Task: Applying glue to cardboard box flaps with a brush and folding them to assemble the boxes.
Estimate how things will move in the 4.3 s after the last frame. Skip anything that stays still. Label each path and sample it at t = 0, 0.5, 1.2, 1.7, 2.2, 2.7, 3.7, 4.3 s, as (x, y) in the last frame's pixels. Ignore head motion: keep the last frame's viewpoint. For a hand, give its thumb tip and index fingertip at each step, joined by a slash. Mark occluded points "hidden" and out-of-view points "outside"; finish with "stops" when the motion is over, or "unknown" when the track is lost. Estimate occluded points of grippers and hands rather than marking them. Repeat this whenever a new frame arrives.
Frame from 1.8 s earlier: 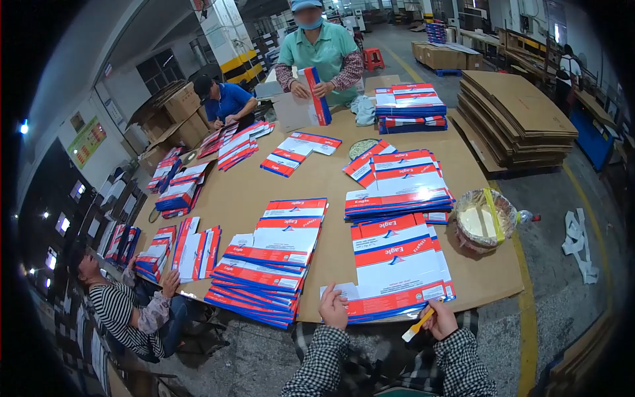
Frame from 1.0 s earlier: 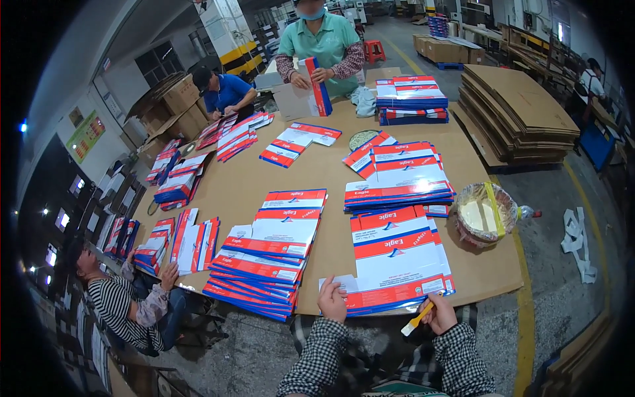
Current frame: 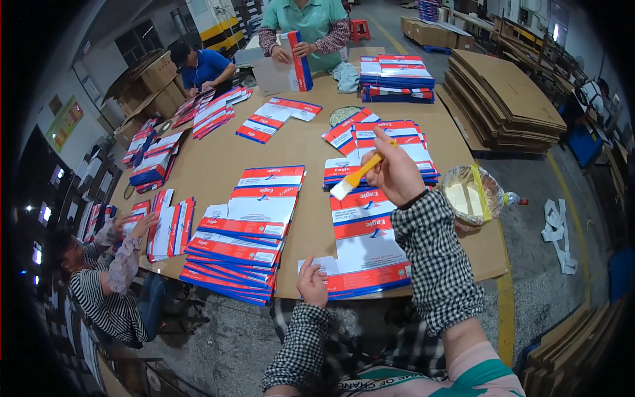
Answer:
yellow glue brush: (359, 173) (389, 300) (393, 305) (391, 307) (399, 307) (392, 310) stops
left hand: (314, 273)/(320, 268) (315, 273)/(320, 268) (315, 272)/(321, 267) (315, 272)/(321, 268) (254, 238)/(248, 220) (304, 260)/(304, 252) (299, 269)/(301, 264) (298, 270)/(300, 265)
right hand: (382, 140)/(373, 133) (403, 270)/(388, 274) (403, 278)/(390, 285) (403, 278)/(390, 285) (406, 277)/(394, 285) (402, 280)/(389, 288) stops

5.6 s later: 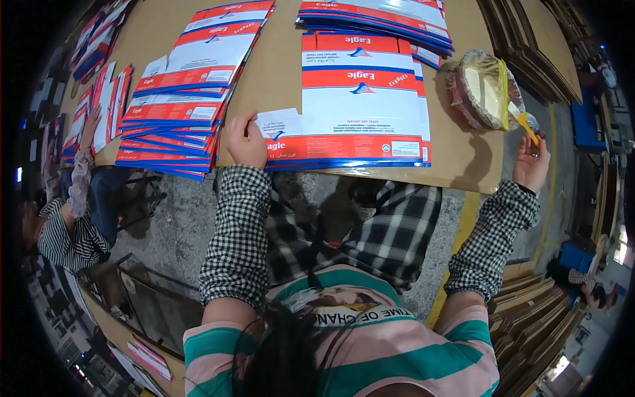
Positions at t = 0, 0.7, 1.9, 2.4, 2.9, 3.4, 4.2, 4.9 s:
yellow glue brush: (525, 124) (512, 136) (411, 174) (378, 125) (373, 118) (379, 124) (423, 190) (427, 200)
flat red, white and blue Eagle carton: (359, 101) (363, 100) (391, 106) (396, 94) (408, 91) (401, 84) (375, 75) (369, 79)
left hand: (251, 123)/(254, 115) (270, 131)/(270, 107) (269, 135)/(274, 127) (273, 134)/(278, 125) (283, 132)/(288, 123) (281, 126)/(287, 111) (277, 128)/(270, 119) (280, 127)/(257, 120)
right hand: (544, 141)/(540, 135) (532, 154)/(525, 148) (447, 158)/(429, 160) (398, 116)/(382, 117) (386, 110)/(372, 114) (408, 112)/(394, 118) (452, 179)/(444, 182) (451, 185)/(443, 191)

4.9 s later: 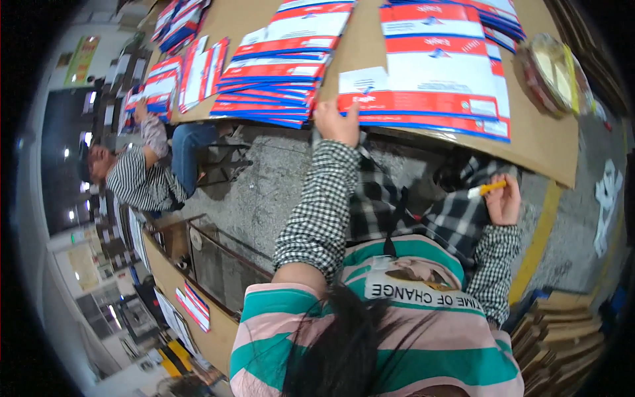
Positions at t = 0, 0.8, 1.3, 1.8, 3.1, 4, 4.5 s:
flat red, white and blue Eagle carton: (435, 67) (419, 58) (407, 48) (340, 19) (319, 32) (327, 35) (327, 31)
left hand: (358, 105)/(338, 97) (329, 82)/(331, 77) (302, 79)/(303, 69) (246, 84)/(246, 75) (239, 68)/(246, 66) (246, 77)/(251, 74) (246, 75)/(251, 73)

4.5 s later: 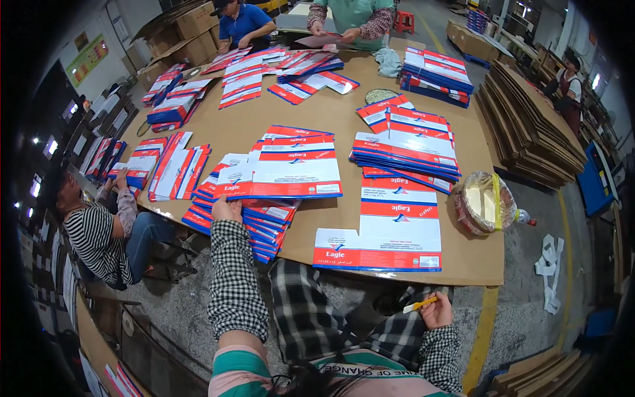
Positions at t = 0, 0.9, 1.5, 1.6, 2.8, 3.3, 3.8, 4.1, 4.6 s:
yellow glue brush: (421, 304) (420, 305) (507, 216) (511, 216) (520, 232) (511, 245) (463, 155) (440, 263) (447, 285)
flat red, white and blue Eagle carton: (294, 168) (283, 163) stops
left hand: (222, 194)/(226, 192) (227, 164)/(220, 168) (308, 245)/(307, 240) (306, 245)/(305, 240) (422, 120)/(426, 98) (317, 231)/(312, 221) (310, 234)/(306, 227) stops
right hand: (441, 291)/(433, 296) (440, 293)/(432, 297) (517, 226)/(515, 220) (519, 220)/(518, 215) (537, 238)/(534, 232) (531, 254)/(528, 246) (485, 148)/(478, 150) (461, 244)/(451, 238) (461, 269)/(455, 268)

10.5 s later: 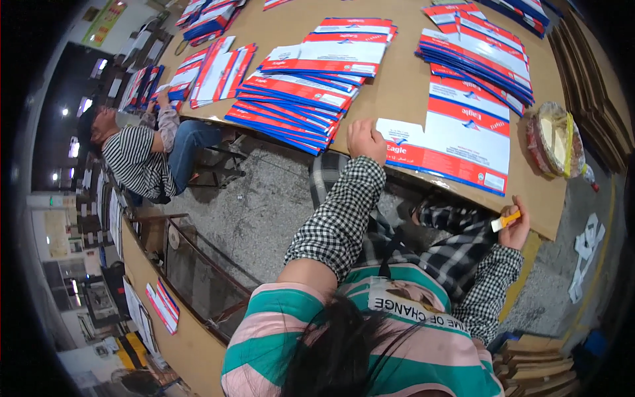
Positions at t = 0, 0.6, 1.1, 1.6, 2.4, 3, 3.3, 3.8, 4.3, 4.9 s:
yellow glue brush: (507, 220) (511, 222) (494, 196) (486, 191) (486, 191) (487, 192) (488, 192) (487, 195) (496, 192) (497, 189)
right hand: (523, 204)/(515, 195) (526, 206)/(518, 197) (512, 179)/(505, 175) (505, 177)/(498, 173) (505, 177)/(498, 174) (506, 178)/(499, 173) (507, 178)/(499, 174) (506, 180)/(500, 176) (507, 176)/(500, 168) (506, 175)/(499, 166)

